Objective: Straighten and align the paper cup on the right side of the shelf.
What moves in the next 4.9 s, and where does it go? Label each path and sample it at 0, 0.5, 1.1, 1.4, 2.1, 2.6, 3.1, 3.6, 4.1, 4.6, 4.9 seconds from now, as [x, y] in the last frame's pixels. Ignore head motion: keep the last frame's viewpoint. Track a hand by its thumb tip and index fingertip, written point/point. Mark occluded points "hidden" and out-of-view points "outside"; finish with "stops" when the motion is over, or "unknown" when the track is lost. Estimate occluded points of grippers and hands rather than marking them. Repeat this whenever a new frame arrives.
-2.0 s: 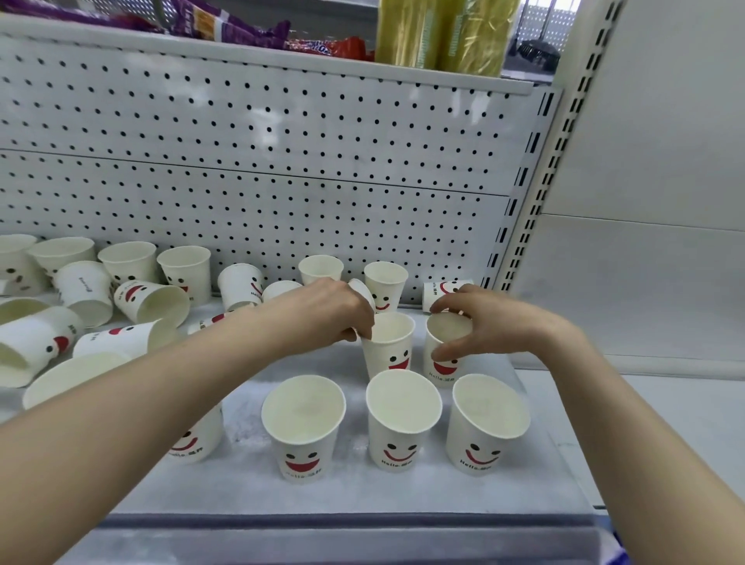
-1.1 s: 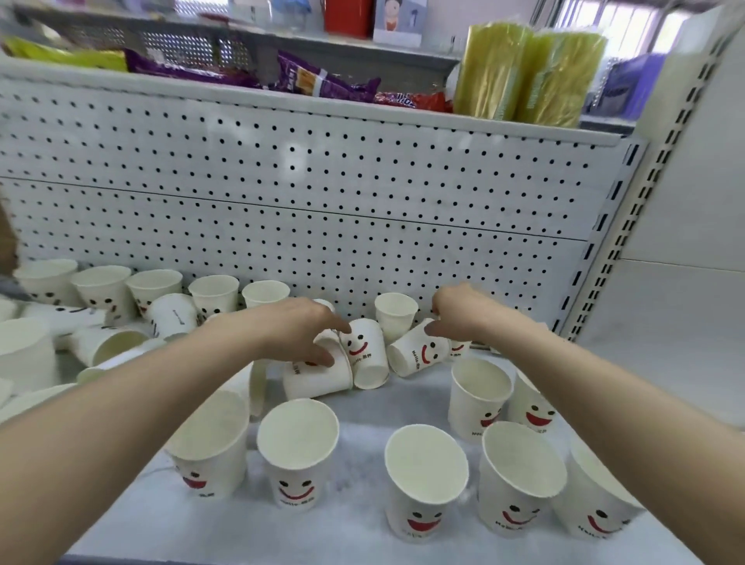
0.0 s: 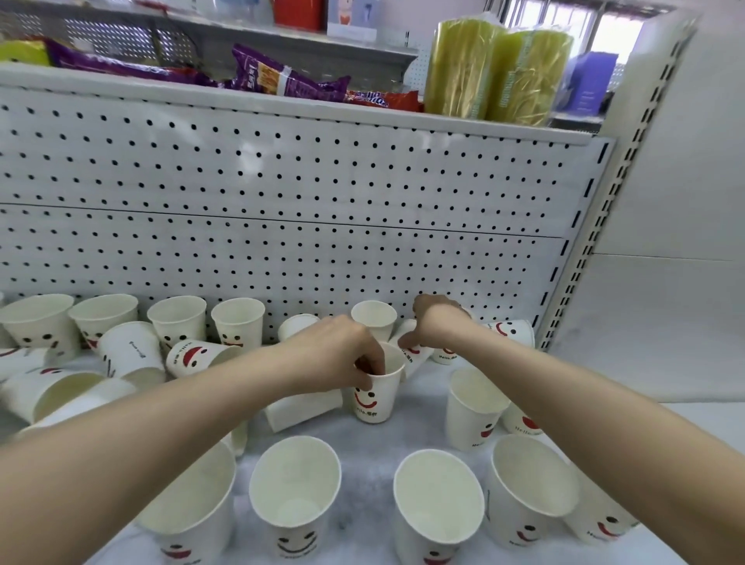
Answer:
white smiley paper cup: [410, 350] [418, 337] [433, 362] stops
white smiley paper cup: [512, 334] [512, 336] [512, 339] [503, 330] [491, 332] [475, 333] stops
white smiley paper cup: [374, 318] [374, 318] [374, 318] [374, 318] [374, 318] [374, 318] [359, 326] [371, 325] stops
white smiley paper cup: [298, 327] [298, 327] [298, 327] [298, 327] [298, 327] [298, 327] [316, 351] [325, 330] [324, 330] [318, 320] [318, 320]
left hand: [369, 378]/[381, 371] [372, 391]/[378, 382] [452, 351]/[459, 330] [456, 365]/[459, 348] [417, 347]/[420, 336] [317, 323]/[326, 300] [322, 348]/[333, 314] [320, 327]/[327, 322] [305, 336]/[322, 331] [330, 334]/[342, 322] [322, 399]/[331, 391]
right hand: [402, 343]/[419, 330] [426, 335]/[431, 331] [530, 321]/[544, 325] [520, 327]/[521, 324] [517, 329]/[504, 331] [406, 308]/[387, 298] [368, 332]/[371, 328] [381, 330]/[391, 327] [380, 326]/[375, 314] [385, 321]/[379, 320] [368, 389]/[378, 382]

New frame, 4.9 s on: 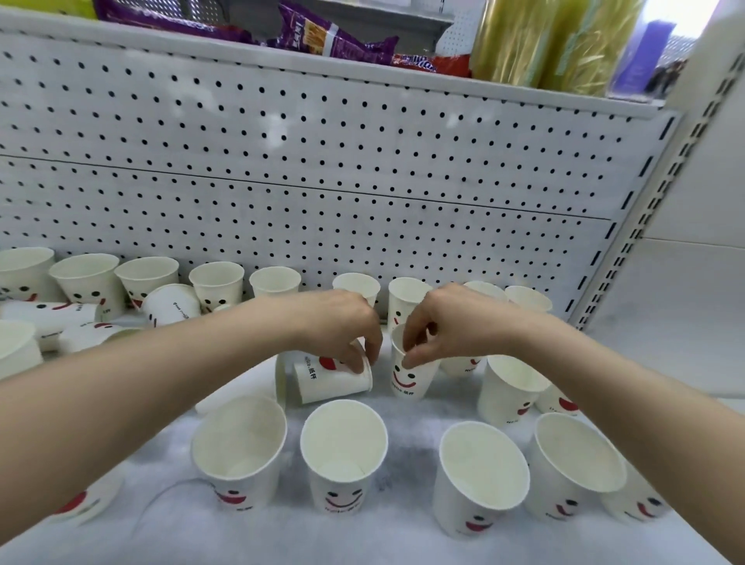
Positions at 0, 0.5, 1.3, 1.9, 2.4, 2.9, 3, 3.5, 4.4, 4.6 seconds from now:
white smiley paper cup: [412, 363] [412, 355] [395, 369] [395, 369] [395, 369] [395, 369] [395, 369] hidden hidden hidden
white smiley paper cup: [333, 375] [358, 356] [338, 365] [338, 365] [338, 365] [338, 365] [338, 365] [338, 365] hidden hidden
white smiley paper cup: [247, 388] [247, 388] [247, 388] [238, 386] [252, 373] [254, 375] [255, 374] [247, 386] stops
white smiley paper cup: [242, 323] [242, 323] [242, 323] [235, 331] [229, 313] [252, 330] [247, 328] [241, 339] stops
white smiley paper cup: hidden hidden hidden hidden [127, 355] [127, 355] [127, 355] [127, 355] [111, 333] [105, 335]
white smiley paper cup: [171, 305] [171, 305] [171, 305] [171, 305] [171, 305] [171, 305] [171, 305] [171, 305] [104, 302] [85, 305]
left hand: [360, 368]/[368, 361] [350, 356]/[349, 344] [282, 323]/[294, 314] [221, 324]/[258, 325] [226, 309]/[232, 304] [236, 334]/[239, 322] [221, 326]/[231, 312] [67, 349]/[107, 330] [51, 335]/[58, 325] [47, 332]/[54, 322]
right hand: [408, 361]/[417, 354] [430, 358]/[432, 359] [393, 330]/[382, 324] [245, 363]/[270, 363] [271, 359]/[262, 357] [273, 370]/[265, 363] [281, 360]/[264, 360] [177, 297]/[165, 294] [153, 322]/[161, 294] [147, 318]/[157, 286]

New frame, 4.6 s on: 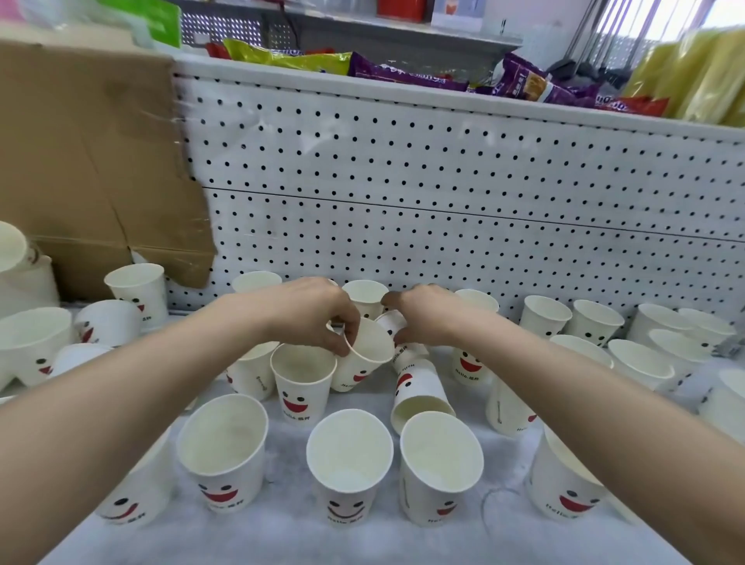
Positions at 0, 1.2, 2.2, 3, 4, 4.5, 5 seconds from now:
white smiley paper cup: [362, 353] [370, 358] [374, 363] [374, 363] [366, 347] [372, 349] [373, 353]
white smiley paper cup: [393, 328] [468, 391] [468, 391] [468, 391] [435, 347] [430, 347] [438, 350]
white smiley paper cup: [419, 394] [419, 394] [402, 411] [452, 391] stops
left hand: [347, 352]/[349, 342] [359, 355]/[359, 349] [350, 362]/[353, 347] [380, 363]/[384, 344] [377, 343]/[375, 336] [370, 342]/[371, 338] [361, 360]/[357, 344]
right hand: [393, 337]/[387, 308] [438, 347]/[425, 335] [407, 399]/[407, 380] [490, 367]/[473, 366] [450, 350]/[442, 349] [449, 346]/[441, 347] [490, 388]/[457, 388]

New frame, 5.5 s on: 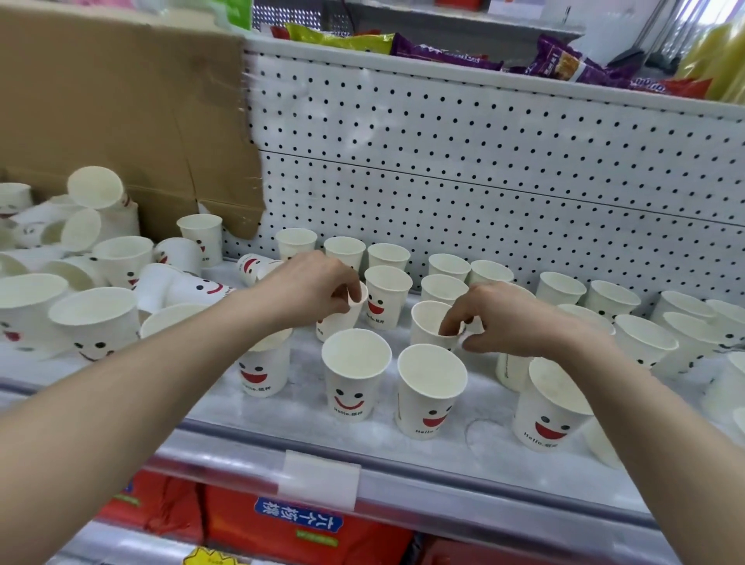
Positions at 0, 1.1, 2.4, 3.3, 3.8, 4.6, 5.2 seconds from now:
white smiley paper cup: [434, 325] [398, 326] [398, 326] [398, 326] hidden hidden hidden
white smiley paper cup: [258, 269] hidden hidden [257, 252] [237, 254] hidden hidden
white smiley paper cup: [198, 291] [198, 291] [198, 291] [198, 291] [198, 291] [216, 281] [238, 295]
left hand: [346, 302]/[359, 295] [272, 299]/[320, 264] [259, 291]/[276, 277] [248, 249]/[245, 245] [199, 226]/[211, 218] [73, 284]/[87, 285] [111, 261]/[128, 246]
right hand: [469, 338]/[442, 334] [314, 288]/[318, 287] [333, 279]/[334, 277] [303, 276]/[293, 276] [261, 249]/[249, 253] [202, 269]/[205, 265] [158, 259]/[169, 253]

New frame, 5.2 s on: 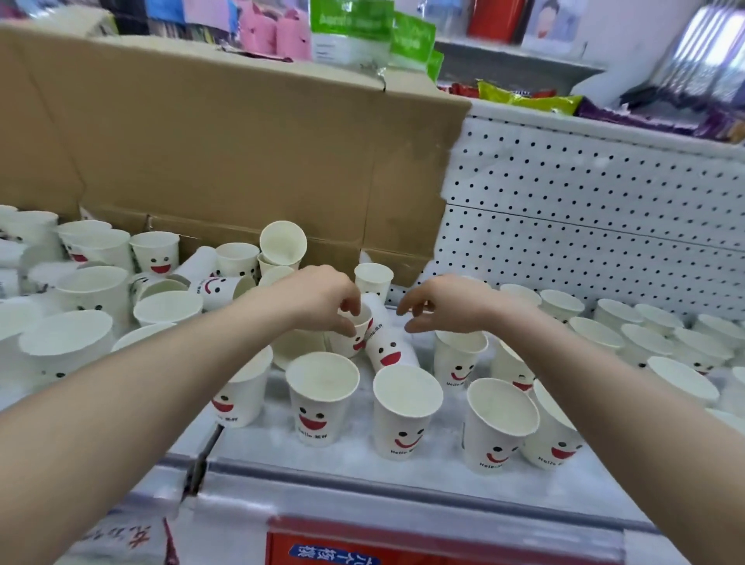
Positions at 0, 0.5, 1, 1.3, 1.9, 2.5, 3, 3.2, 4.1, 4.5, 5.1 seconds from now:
white smiley paper cup: [350, 330] [346, 325] [349, 326] [346, 322] [352, 320] [350, 318] [378, 314] [374, 327] stops
white smiley paper cup: [375, 310] [375, 310] [375, 310] [393, 308] [405, 297] hidden hidden hidden [347, 280] [347, 280] hidden
white smiley paper cup: [297, 347] [297, 347] [297, 347] [297, 347] [297, 347] [307, 344] [331, 307] [328, 316] [332, 334] stops
white smiley paper cup: [283, 243] [283, 243] [283, 243] [283, 243] [283, 243] [283, 243] [283, 243] [283, 243] [277, 238] [309, 246] [311, 274]
white smiley paper cup: [276, 277] [276, 277] [276, 277] [276, 277] [276, 277] [276, 277] [276, 277] [276, 277] [283, 302] [272, 295] [283, 301]
left hand: [358, 329]/[358, 310] [345, 313]/[340, 311] [341, 323]/[340, 318] [337, 315]/[337, 313] [343, 310]/[345, 306] [313, 335]/[321, 317] [303, 268]/[319, 274] [305, 281]/[318, 283] [267, 273]/[278, 276] [252, 266]/[265, 272] [267, 288]/[273, 285]
right hand: [403, 325]/[399, 315] [397, 320]/[400, 314] [432, 307]/[398, 314] [395, 304]/[408, 302] [413, 301]/[410, 296] [351, 310]/[357, 313] [381, 302]/[380, 304] [344, 294]/[346, 287] [307, 241]/[298, 239] [332, 249]/[332, 247] [310, 274]/[319, 279]

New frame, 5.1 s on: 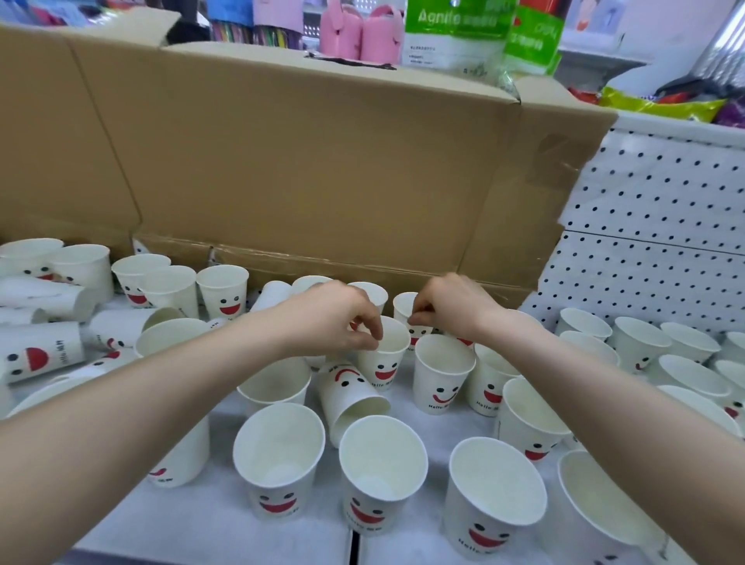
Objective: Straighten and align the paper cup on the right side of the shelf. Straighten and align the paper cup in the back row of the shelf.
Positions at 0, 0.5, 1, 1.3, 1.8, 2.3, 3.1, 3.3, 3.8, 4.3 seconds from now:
white smiley paper cup: [352, 400] [352, 400] [356, 389] [374, 373] [280, 392] stops
white smiley paper cup: [312, 341] [312, 341] [312, 341] [312, 341] [312, 341] [292, 334] [324, 332] [322, 332] [335, 341] [335, 341]
white smiley paper cup: [271, 296] [271, 296] [271, 296] [271, 296] [271, 296] [265, 300] [265, 286] [261, 300] [305, 304] [312, 300]
left hand: [375, 343]/[378, 337] [320, 346]/[327, 337] [296, 372]/[308, 350] [298, 382]/[308, 364] [271, 337]/[287, 326] [269, 298]/[289, 285] [255, 276]/[261, 275] [241, 291]/[247, 292] [295, 304]/[305, 286] [296, 296]/[286, 296]
right hand: [409, 317]/[417, 321] [386, 363]/[378, 351] [378, 398]/[356, 382] [379, 334]/[365, 334] [360, 329]/[340, 338] [308, 335]/[329, 339] [328, 339]/[327, 336] [333, 349]/[328, 343] [373, 284]/[366, 285] [369, 306]/[365, 303]

